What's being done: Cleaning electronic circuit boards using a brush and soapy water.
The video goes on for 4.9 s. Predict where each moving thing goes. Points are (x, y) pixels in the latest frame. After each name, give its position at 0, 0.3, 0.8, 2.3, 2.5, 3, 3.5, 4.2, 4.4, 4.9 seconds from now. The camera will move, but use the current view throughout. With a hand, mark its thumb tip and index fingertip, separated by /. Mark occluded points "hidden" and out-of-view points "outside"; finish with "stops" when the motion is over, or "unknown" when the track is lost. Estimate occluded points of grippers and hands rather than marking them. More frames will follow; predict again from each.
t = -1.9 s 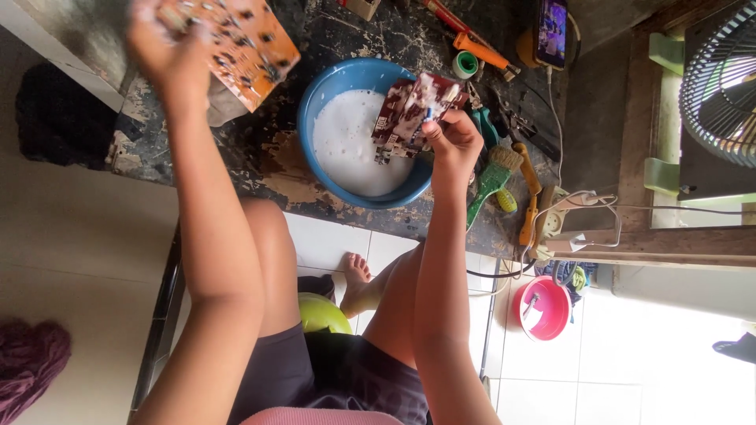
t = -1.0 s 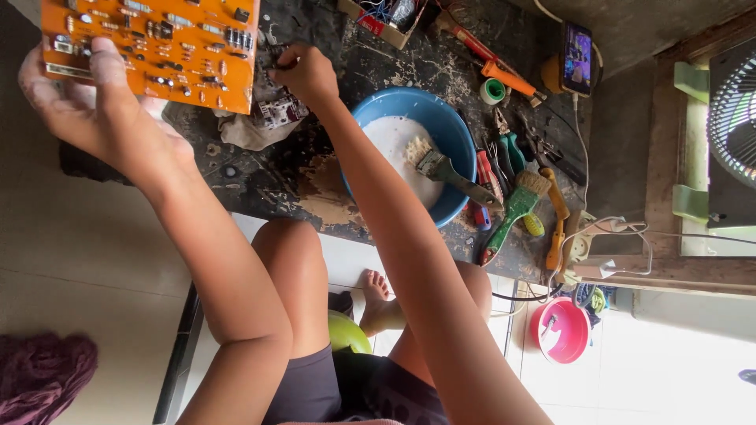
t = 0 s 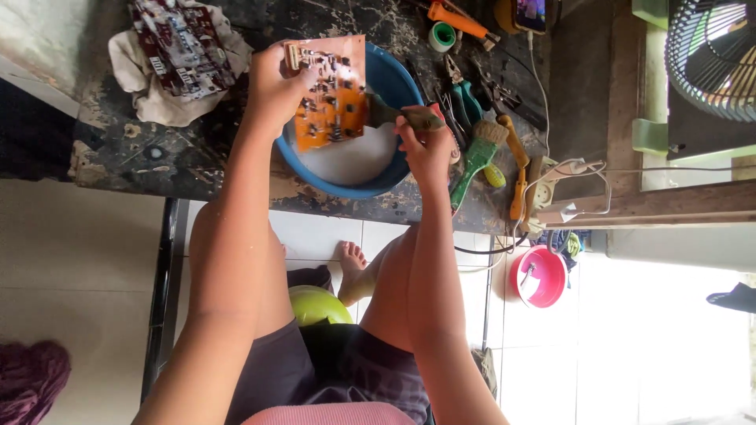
orange circuit board: (327, 92) (332, 93) (325, 84) (323, 83) (318, 82) (316, 75) stops
paintbrush with dull green handle: (392, 114) (414, 106) (384, 119) (388, 120) (397, 112) (390, 127) (370, 147) (374, 129) (369, 133) (391, 131)
left hand: (315, 70)/(310, 72) (322, 69)/(315, 62) (316, 58)/(303, 47) (312, 58)/(300, 52) (309, 57)/(298, 46) (306, 52)/(290, 19) (305, 55)/(282, 18) (303, 55)/(276, 26) (303, 52)/(282, 36) (305, 55)/(285, 43)
right hand: (401, 118)/(404, 111) (420, 117)/(424, 112) (389, 135)/(394, 141) (399, 132)/(399, 134) (402, 134)/(403, 137) (398, 132)/(399, 138) (374, 143)/(379, 152) (371, 136)/(376, 147) (369, 137)/(375, 148) (395, 133)/(398, 145)

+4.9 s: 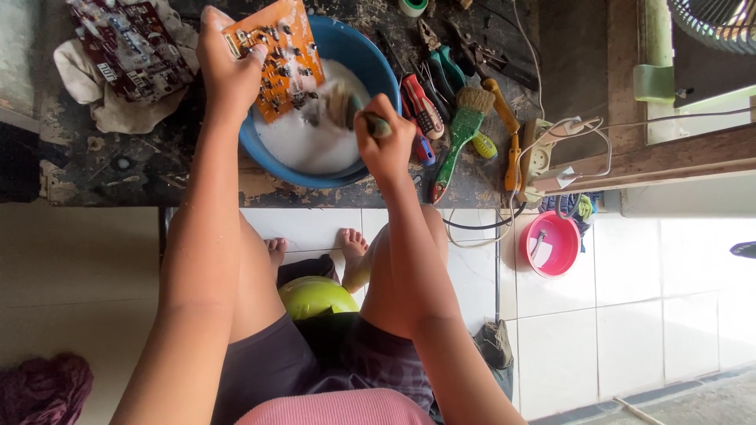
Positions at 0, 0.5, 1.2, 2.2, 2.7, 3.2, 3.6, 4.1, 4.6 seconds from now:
orange circuit board: (276, 59) (277, 59) (280, 63) (295, 76) (291, 71) (293, 75) (292, 75) (290, 74) (294, 80)
paintbrush with dull green handle: (353, 114) (357, 108) (349, 91) (359, 79) (372, 90) (359, 71) (358, 71) (373, 85) (354, 68)
left hand: (262, 42)/(236, 32) (263, 42)/(236, 33) (262, 45)/(236, 36) (277, 57)/(255, 42) (275, 55)/(253, 40) (275, 55)/(254, 39) (277, 55)/(255, 38) (275, 54)/(253, 39) (280, 58)/(260, 41)
right hand: (364, 115)/(369, 128) (364, 111)/(366, 118) (353, 111)/(358, 118) (369, 109)/(373, 109) (382, 101)/(384, 107) (370, 101)/(377, 100) (370, 100)/(370, 97) (384, 98)/(381, 98) (369, 96)/(367, 94)

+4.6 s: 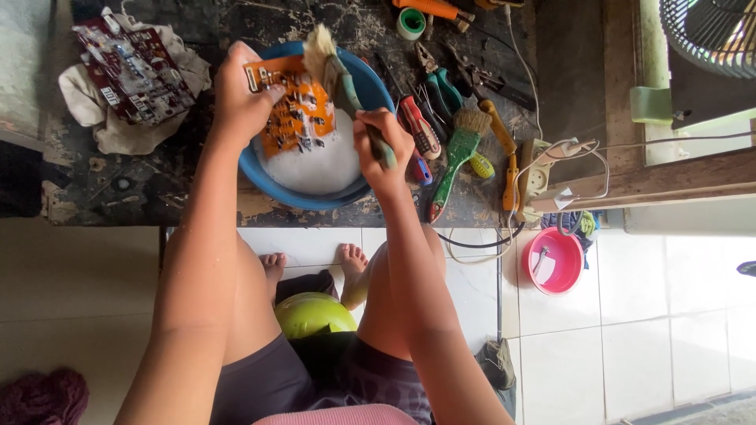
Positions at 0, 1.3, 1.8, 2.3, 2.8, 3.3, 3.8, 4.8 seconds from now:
orange circuit board: (293, 105) (285, 90) (284, 96) (279, 86) (279, 88) (280, 91) (283, 100) (294, 111)
paintbrush with dull green handle: (350, 97) (360, 135) (337, 120) (316, 152) (317, 152) (320, 144) (324, 130) (333, 142)
left hand: (279, 84)/(259, 69) (273, 71)/(260, 52) (273, 71)/(267, 62) (268, 64)/(260, 59) (267, 71)/(260, 60) (269, 71)/(262, 63) (275, 79)/(268, 71) (281, 88)/(278, 77)
right hand: (364, 124)/(362, 122) (373, 134)/(370, 138) (347, 151)/(337, 155) (327, 166)/(321, 168) (330, 166)/(322, 170) (332, 163)/(324, 167) (338, 152)/(326, 157) (345, 160)/(340, 165)

